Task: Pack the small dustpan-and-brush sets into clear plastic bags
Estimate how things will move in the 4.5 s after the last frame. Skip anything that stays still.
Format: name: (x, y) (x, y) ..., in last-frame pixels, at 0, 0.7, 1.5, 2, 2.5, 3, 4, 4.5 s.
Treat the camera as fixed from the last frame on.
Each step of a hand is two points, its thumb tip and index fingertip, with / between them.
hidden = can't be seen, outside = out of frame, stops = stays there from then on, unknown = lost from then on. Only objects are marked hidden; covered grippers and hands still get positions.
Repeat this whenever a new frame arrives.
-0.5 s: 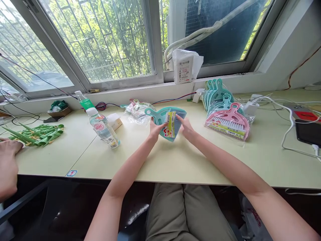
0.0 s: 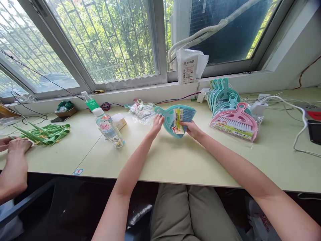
teal dustpan-and-brush set: (176, 120) (174, 125) (178, 121) (172, 123) (170, 126) (175, 118) (181, 112) (181, 112)
yellow printed label card: (178, 121) (177, 124) (178, 121) (174, 124) (172, 126) (177, 119) (184, 114) (183, 115)
clear plastic bag: (143, 114) (147, 124) (160, 116) (155, 109) (160, 117) (166, 107) (177, 103) (181, 110)
right hand: (179, 123)/(179, 118) (177, 126)/(177, 123) (178, 123)/(178, 119) (174, 125)/(174, 120) (173, 126)/(172, 122) (178, 120)/(179, 117) (185, 115)/(188, 115) (185, 113)/(185, 112)

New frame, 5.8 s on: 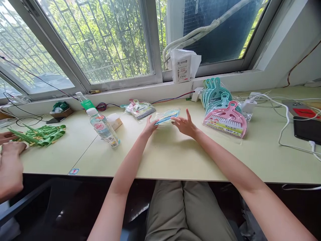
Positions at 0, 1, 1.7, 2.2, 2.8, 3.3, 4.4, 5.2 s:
teal dustpan-and-brush set: (166, 118) (169, 120) (169, 119) (169, 121) (144, 106) (139, 110) stops
pink dustpan: (226, 118) (226, 118) (226, 118) (226, 118) (226, 118) (224, 119) (170, 113) (175, 116)
pink brush with white bristles: (227, 119) (227, 119) (227, 119) (227, 119) (227, 119) (224, 119) (171, 115) (176, 118)
yellow printed label card: (167, 118) (169, 122) (170, 122) (169, 125) (146, 109) (142, 112) stops
yellow printed label card: (223, 127) (223, 127) (223, 127) (223, 127) (223, 127) (221, 126) (182, 123) (203, 125)
clear plastic bag: (167, 116) (169, 120) (169, 119) (169, 122) (144, 106) (139, 110) stops
clear plastic bag: (225, 122) (225, 122) (225, 122) (225, 122) (225, 122) (223, 122) (170, 112) (172, 109)
left hand: (158, 119)/(152, 114) (165, 128)/(166, 124) (162, 122)/(165, 125) (163, 126)/(159, 122) (142, 113)/(140, 108) (158, 119)/(161, 117) (161, 119)/(161, 115) (159, 114)/(168, 115)
right hand: (174, 124)/(170, 124) (176, 126)/(171, 123) (177, 118)/(176, 122) (175, 123)/(178, 115) (210, 103)/(212, 98) (230, 118)/(239, 114) (180, 121)/(184, 119) (180, 120)/(185, 119)

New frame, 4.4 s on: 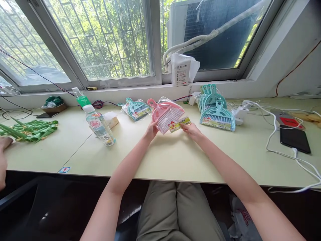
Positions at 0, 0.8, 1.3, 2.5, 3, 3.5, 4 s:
pink dustpan: (168, 115) (172, 118) (184, 116) (162, 127) (162, 130) (174, 133) (184, 137)
pink brush with white bristles: (169, 117) (173, 120) (185, 117) hidden (187, 134) (188, 128) (185, 138)
yellow printed label card: (180, 125) (200, 127) stops
clear plastic bag: (168, 114) (170, 111) (138, 115) stops
left hand: (159, 120)/(159, 117) (158, 115)/(166, 117) (126, 119)/(116, 118) (155, 121)/(156, 124) (152, 122)/(150, 125) (163, 129)/(162, 134) (166, 133)/(171, 132)
right hand: (177, 123)/(181, 121) (177, 123)/(182, 122) (189, 121)/(194, 120) unknown

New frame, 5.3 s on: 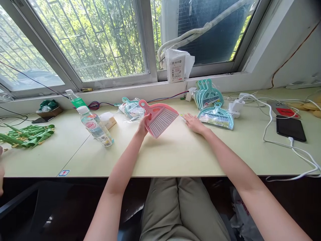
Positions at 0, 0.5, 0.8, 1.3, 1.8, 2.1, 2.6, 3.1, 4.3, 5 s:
pink dustpan: (160, 118) (160, 123) (163, 123) (167, 123) (168, 119) (168, 122) (172, 124) (170, 123) (176, 115) (170, 117)
pink brush with white bristles: (160, 120) (161, 124) (163, 124) (167, 124) (168, 120) (169, 122) (172, 124) (170, 123) (175, 116) (170, 117)
yellow printed label card: (187, 119) (179, 126) (182, 117) (171, 127) (173, 123) (174, 123) (178, 124) (174, 122) (183, 120) (175, 119)
clear plastic bag: (133, 112) (133, 112) (133, 112) (133, 112) (133, 112) (134, 112) (144, 125) (156, 108) (174, 113) (169, 116)
right hand: (187, 121)/(182, 117) (181, 127)/(182, 123) (183, 119)/(185, 117) (172, 127)/(176, 121) (172, 120)/(175, 118) (173, 123)/(176, 120) (178, 124)/(179, 121) (174, 123)/(176, 119) (179, 119)/(182, 118) (173, 119)/(175, 119)

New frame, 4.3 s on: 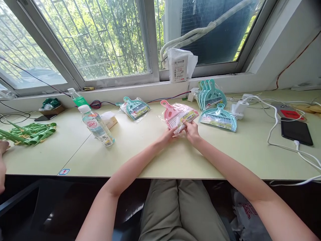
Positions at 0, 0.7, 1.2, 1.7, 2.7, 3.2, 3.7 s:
pink dustpan: (178, 115) (172, 118) (170, 119) (168, 120) (129, 112) (140, 120) (140, 120)
pink brush with white bristles: (178, 116) (172, 118) (170, 119) (168, 120) (130, 112) (140, 121) (140, 121)
teal dustpan: (219, 118) (219, 118) (219, 118) (219, 118) (216, 117) (188, 115) (166, 115)
teal brush with blue bristles: (219, 116) (219, 116) (219, 116) (219, 116) (216, 116) (188, 114) (166, 115)
yellow printed label card: (186, 120) (177, 119) (173, 123) (169, 126) (134, 115) (135, 119) (135, 119)
yellow printed label card: (218, 123) (218, 123) (218, 123) (218, 123) (214, 122) (190, 123) (170, 122)
clear plastic bag: (177, 113) (171, 117) (169, 119) (168, 122) (130, 112) (141, 122) (141, 122)
clear plastic bag: (219, 120) (219, 120) (219, 120) (219, 120) (215, 118) (189, 117) (167, 117)
left hand: (177, 125)/(178, 123) (170, 125)/(167, 118) unknown
right hand: (181, 119)/(184, 118) (175, 120)/(177, 119) (179, 121)/(178, 122) (176, 121)/(176, 121) (225, 118)/(234, 114) (195, 111)/(198, 105) (174, 121)/(174, 127)

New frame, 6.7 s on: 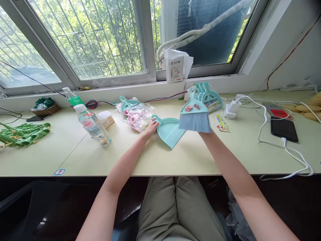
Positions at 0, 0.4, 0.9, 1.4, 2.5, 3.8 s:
teal dustpan: (170, 131) (163, 129) (171, 130) (178, 133) (171, 126) (171, 119)
teal brush with blue bristles: hidden (199, 126) (196, 132) (189, 127) (172, 125) (172, 119)
yellow printed label card: (222, 123) (222, 123) (222, 123) (222, 123) (220, 123) (176, 125)
left hand: (160, 122)/(158, 119) (153, 120)/(151, 123) (157, 127)/(157, 131) (167, 129)/(166, 134) (155, 126)/(160, 126) (164, 118)/(150, 110)

